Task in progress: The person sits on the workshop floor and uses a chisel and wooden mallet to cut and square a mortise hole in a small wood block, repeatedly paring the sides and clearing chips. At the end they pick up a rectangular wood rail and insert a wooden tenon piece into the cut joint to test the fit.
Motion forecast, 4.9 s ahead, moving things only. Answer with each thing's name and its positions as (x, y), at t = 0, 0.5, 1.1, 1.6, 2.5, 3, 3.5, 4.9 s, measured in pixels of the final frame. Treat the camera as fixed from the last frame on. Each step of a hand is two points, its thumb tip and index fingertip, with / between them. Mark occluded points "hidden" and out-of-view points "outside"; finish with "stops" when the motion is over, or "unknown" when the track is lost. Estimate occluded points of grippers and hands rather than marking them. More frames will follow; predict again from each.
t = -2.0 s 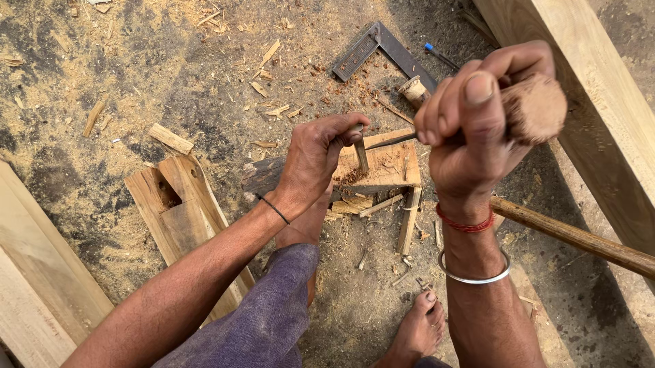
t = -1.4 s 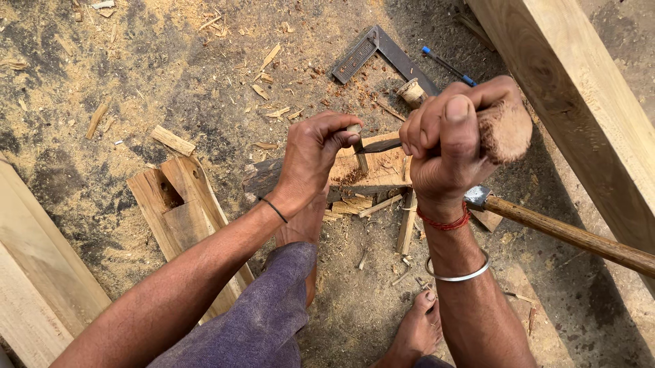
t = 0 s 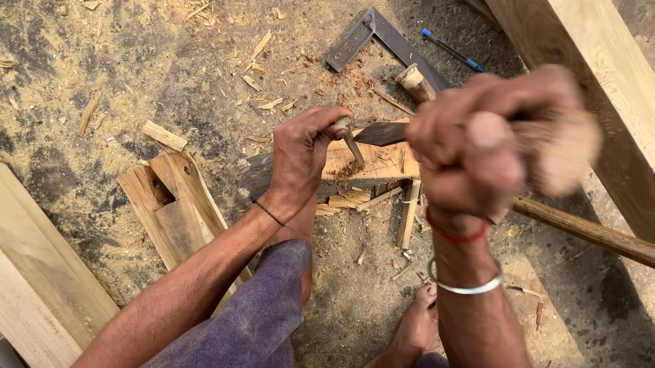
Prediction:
wide chisel with worn brown wooden handle: (486, 141) (451, 125) (491, 134) (412, 137) (460, 124) (467, 128) (461, 130) (448, 128)
left hand: (340, 124)/(352, 112) (341, 129)/(348, 113) (340, 129)/(351, 115) (336, 128)/(348, 110) (338, 127)/(345, 111) (339, 122)/(348, 107) (358, 129)/(345, 122) (348, 121)/(353, 107)
right hand: (457, 129)/(467, 120) (444, 92)/(449, 97) (457, 114)/(454, 116) (410, 111)/(416, 107) (433, 105)/(439, 108) (435, 126)/(442, 121) (456, 108)/(458, 110) (446, 104)/(450, 110)

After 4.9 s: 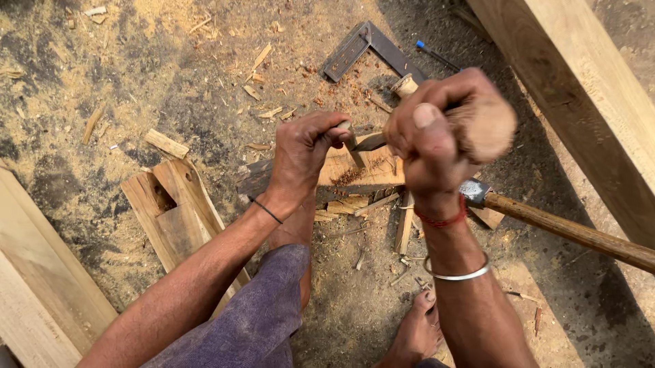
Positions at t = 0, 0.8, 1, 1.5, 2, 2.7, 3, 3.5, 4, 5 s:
wide chisel with worn brown wooden handle: (440, 135) (450, 140) (431, 139) (427, 139) (458, 137) (444, 131) (418, 141) (426, 134) (430, 134) (495, 146)
left hand: (346, 129)/(350, 115) (342, 122)/(352, 111) (343, 119)/(352, 111) (344, 122)/(352, 109) (346, 123)/(351, 111) (336, 125)/(346, 110) (340, 124)/(348, 109) (360, 125)/(350, 124) (354, 129)/(360, 119) (342, 136)/(349, 125)
right hand: (437, 112)/(442, 117) (433, 122)/(440, 114) (440, 123)/(441, 119) (416, 111)/(416, 117) (425, 129)/(432, 123) (427, 116)/(434, 114) (401, 110)/(404, 113) (401, 115)/(404, 121) (421, 106)/(426, 115) (487, 120)/(488, 122)

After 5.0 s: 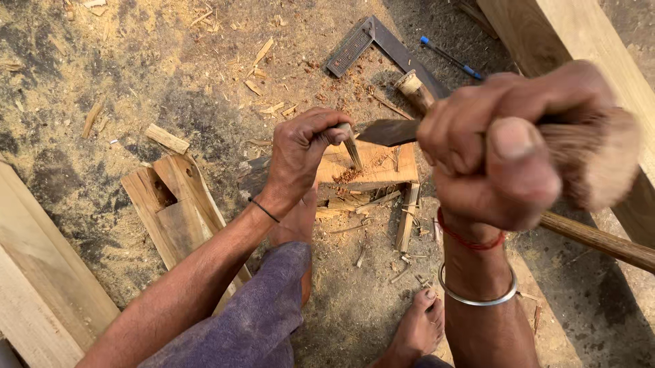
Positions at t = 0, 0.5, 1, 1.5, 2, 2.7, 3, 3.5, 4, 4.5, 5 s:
wide chisel with worn brown wooden handle: (501, 145) (428, 141) (416, 147) (442, 136) (462, 141) (443, 135) (438, 127) (448, 139) (485, 132) (455, 135) (432, 130)
left hand: (344, 132)/(351, 122) (343, 131)/(349, 122) (345, 129)/(350, 118) (344, 127)/(349, 114) (345, 123)/(347, 111) (358, 128)/(347, 125) (358, 126)/(346, 124) (356, 127)/(346, 123) (359, 126)/(348, 125) (354, 130)/(345, 127) (343, 131)/(337, 125)
right hand: (495, 118)/(494, 120) (414, 121)/(422, 126) (393, 119)/(397, 118) (423, 117)/(428, 122) (423, 131)/(434, 131) (434, 110)/(438, 120) (426, 95)/(434, 101) (429, 118)/(440, 115) (458, 124)/(465, 122) (446, 121)/(450, 120) (419, 95)/(421, 106)

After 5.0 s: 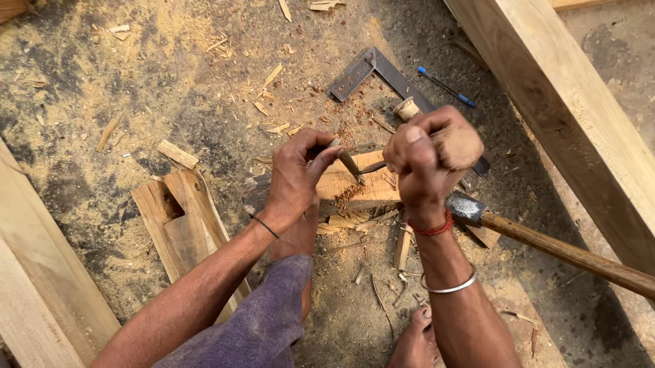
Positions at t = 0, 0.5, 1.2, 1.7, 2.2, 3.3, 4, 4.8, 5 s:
wide chisel with worn brown wooden handle: (428, 153) (438, 165) (431, 165) (427, 163) (439, 198) (449, 195) (447, 188) (426, 192) (427, 191)
slim wooden peg: (348, 163) (351, 165) (339, 169) (338, 199) (347, 201) (412, 284) stops
slim square wooden peg: (403, 243) (403, 243) (403, 243) (403, 243) (403, 243) (409, 240) (360, 184) (354, 187) (352, 182)
left hand: (344, 152)/(338, 146) (346, 146)/(340, 142) (325, 164)/(323, 152) (323, 211)/(322, 194) (343, 204)/(355, 216) (406, 246)/(425, 239) (350, 176)/(354, 141) (352, 168)/(357, 150) (350, 158)/(353, 153)
right hand: (416, 121)/(418, 131) (422, 140)/(429, 143) (410, 140)/(412, 145) (411, 145)/(424, 148) (448, 232)/(435, 186) (461, 209)/(461, 191) (457, 203)/(452, 185) (422, 202)/(413, 192) (423, 200)/(414, 190)

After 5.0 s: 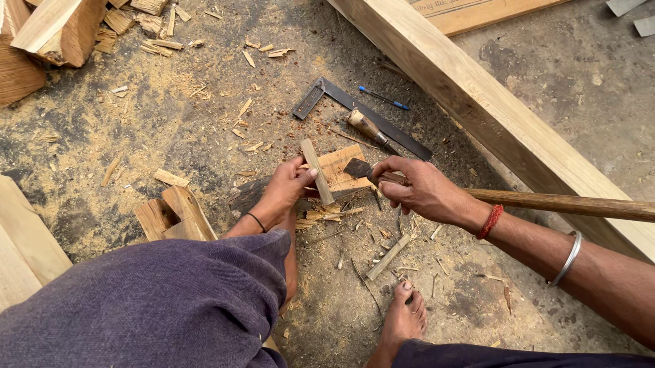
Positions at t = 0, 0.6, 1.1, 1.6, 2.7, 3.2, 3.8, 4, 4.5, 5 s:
wide chisel with worn brown wooden handle: (384, 178) (386, 170) (369, 145) (381, 119) (359, 141) (360, 139) (388, 139) (363, 151) (388, 132) (381, 132)
slim square wooden peg: (316, 172) (311, 163) (310, 157) (308, 150) stops
left hand: (320, 168)/(323, 165) (311, 169)/(293, 132) (313, 147)/(309, 141) (314, 153)/(317, 142) (315, 154)/(317, 145) (315, 156)/(316, 146) (318, 155)/(319, 145) (315, 154)/(316, 144) (310, 150)/(312, 142) (316, 152)/(317, 143)
right hand: (381, 184)/(375, 180) (375, 172)/(370, 170) (354, 167)/(355, 136) (361, 104)/(368, 110) (344, 128)/(348, 137) (340, 118)/(344, 129) (369, 146)/(372, 145) (347, 132)/(352, 132) (364, 134)/(369, 133) (351, 127)/(356, 136)

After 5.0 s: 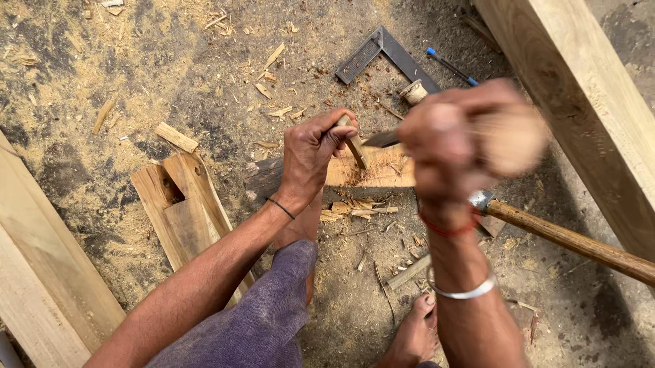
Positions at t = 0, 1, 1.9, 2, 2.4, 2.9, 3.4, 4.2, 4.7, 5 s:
wide chisel with worn brown wooden handle: (458, 139) (436, 129) (482, 124) (430, 131) (438, 137) (428, 131) (455, 153) (483, 143) (428, 136) (504, 139)
left hand: (355, 129)/(358, 117) (350, 125)/(354, 113) (352, 127)/(356, 115) (355, 126)/(357, 115) (355, 125)/(358, 114) (343, 137)/(356, 125) (339, 134)/(356, 122) (350, 128)/(368, 126) stops
right hand: (418, 124)/(419, 134) (415, 102)/(420, 116) (437, 105)/(443, 103) (418, 108)/(434, 96) (420, 115)/(426, 119) (424, 111)/(429, 121) (433, 138)/(437, 155) (441, 145)/(461, 156) (413, 110)/(421, 118) (464, 151)/(470, 160)

